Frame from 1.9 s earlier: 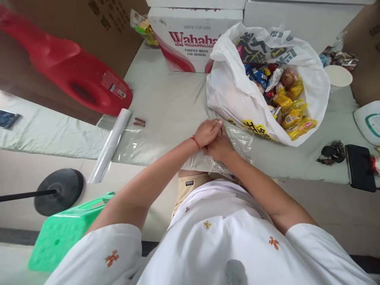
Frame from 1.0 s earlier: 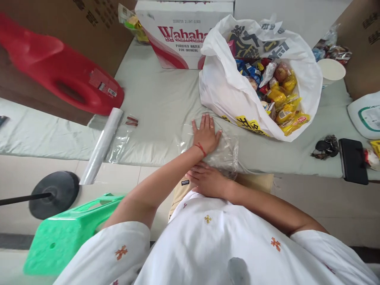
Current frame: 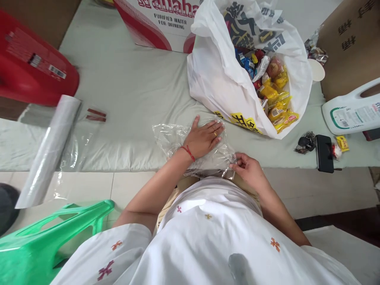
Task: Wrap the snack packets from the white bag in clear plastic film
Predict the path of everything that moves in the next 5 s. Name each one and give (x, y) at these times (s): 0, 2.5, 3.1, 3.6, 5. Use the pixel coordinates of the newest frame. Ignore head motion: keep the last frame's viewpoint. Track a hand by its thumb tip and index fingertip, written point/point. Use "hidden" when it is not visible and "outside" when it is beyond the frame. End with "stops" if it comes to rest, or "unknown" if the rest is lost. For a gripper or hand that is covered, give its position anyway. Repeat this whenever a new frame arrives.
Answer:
red-edged brown snack packet: hidden (314, 79) (200, 135) (201, 135) (203, 139)
blue and white snack packet: hidden (328, 96) (202, 149) (202, 153) (204, 133)
left hand: (221, 138)/(227, 130) (216, 122)/(221, 117) (204, 104)/(216, 112) (196, 95)/(212, 110) (211, 124)/(215, 118)
right hand: (231, 164)/(233, 159) (301, 104)/(285, 106) (205, 140)/(210, 140) (206, 149)/(209, 150) (267, 87)/(270, 82)

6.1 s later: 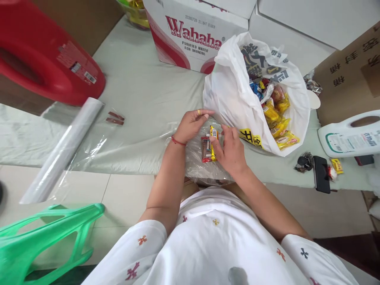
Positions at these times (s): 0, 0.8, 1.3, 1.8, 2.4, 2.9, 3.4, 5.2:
clear plastic film sheet: (205, 157) (205, 157) (203, 156) (198, 155) (192, 154) (189, 150) (189, 156) (189, 159)
red-edged brown snack packet: (207, 149) (210, 158) (216, 155) (215, 155) (206, 157) (206, 156) hidden hidden
small yellow snack packet: (213, 142) (215, 154) (216, 148) (213, 142) (211, 135) (207, 135) (195, 139) hidden
left hand: (212, 115)/(216, 115) (225, 143)/(226, 148) (222, 146)/(221, 146) (215, 146)/(220, 148) (191, 131)/(194, 127) (207, 124)/(212, 122) (160, 131)/(156, 133) (139, 132)/(140, 135)
right hand: (209, 139)/(217, 126) (218, 159)/(213, 149) (229, 139)/(230, 139) unknown

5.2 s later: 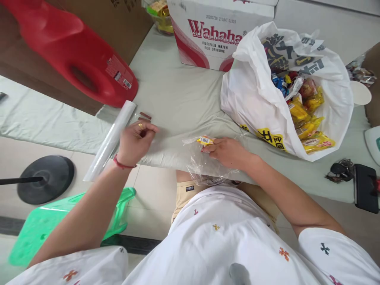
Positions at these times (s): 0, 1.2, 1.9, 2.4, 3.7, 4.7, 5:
clear plastic film sheet: (205, 157) (223, 162) (227, 163) (217, 157) (210, 153) (224, 156) (224, 154)
red-edged brown snack packet: hidden (226, 155) (226, 157) (218, 159) (210, 156) (223, 160) (223, 158)
small yellow snack packet: hidden (225, 149) (224, 150) (220, 150) (211, 148) (223, 152) (223, 151)
left hand: (161, 130)/(162, 133) (212, 159)/(223, 156) (209, 159)/(220, 157) (207, 161)/(217, 161) (189, 149)/(188, 155) (218, 159)/(223, 147) (217, 158)/(222, 146)

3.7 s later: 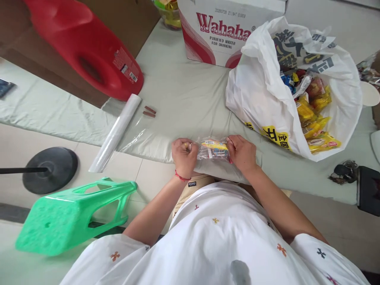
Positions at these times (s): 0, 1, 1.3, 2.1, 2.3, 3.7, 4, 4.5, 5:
clear plastic film sheet: (213, 150) (227, 152) (228, 151) (234, 149) (233, 150) (210, 148) (207, 149) (203, 152) (212, 144)
red-edged brown snack packet: (214, 153) (226, 156) (227, 155) (226, 156) (227, 156) (210, 153) (208, 153) (205, 157) hidden
small yellow snack packet: (215, 145) (227, 149) (227, 148) (226, 149) (227, 149) (208, 143) (208, 145) (205, 147) hidden
left hand: (193, 144)/(192, 151) (221, 156)/(227, 144) (220, 155)/(226, 143) (220, 155)/(226, 143) (220, 155)/(226, 144) (182, 139)/(182, 134) (199, 146)/(197, 151) (202, 150)/(197, 153) (209, 146)/(212, 148)
right hand: (228, 140)/(227, 142) (239, 143)/(241, 146) (242, 150)/(241, 140) (266, 138)/(267, 144) (266, 138)/(265, 140) (214, 154)/(210, 141) (213, 154)/(210, 142) (213, 153)/(206, 145) (213, 155)/(208, 141)

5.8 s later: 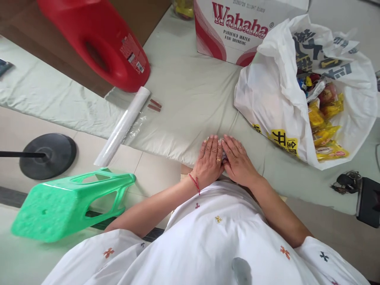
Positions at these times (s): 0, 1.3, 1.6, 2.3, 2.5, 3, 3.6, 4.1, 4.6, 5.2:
roll of plastic film: (122, 127) (122, 127) (127, 121) (175, 140) (199, 141) (200, 143) (212, 152) (205, 154) (196, 157) (181, 162)
clear plastic film sheet: hidden hidden hidden hidden hidden (218, 144) (237, 154) (236, 149) (234, 152) (230, 159)
left hand: (224, 161)/(224, 142) (164, 145)/(163, 145) (121, 136)/(116, 135) (182, 164)/(175, 162) (204, 164)/(196, 161) (207, 157)/(198, 156) (220, 162)/(212, 151) (216, 161)/(208, 149) (206, 157)/(198, 151) (191, 153)/(185, 153)

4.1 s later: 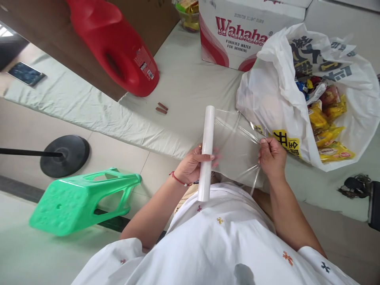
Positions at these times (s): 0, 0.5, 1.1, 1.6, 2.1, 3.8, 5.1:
roll of plastic film: (207, 153) (198, 157) (184, 162) (182, 153) (178, 155) hidden (132, 122)
clear plastic film sheet: (236, 149) (235, 151) (231, 158) (232, 155) (229, 160) (233, 158) (219, 147)
left hand: (217, 159)/(210, 148) (207, 155)/(200, 150) (193, 152)/(188, 152) (189, 145)/(180, 142) (187, 143)/(180, 142) unknown
right hand: (261, 138)/(259, 146) (266, 142)/(265, 149) (275, 141)/(273, 148) (273, 145)/(272, 146) unknown

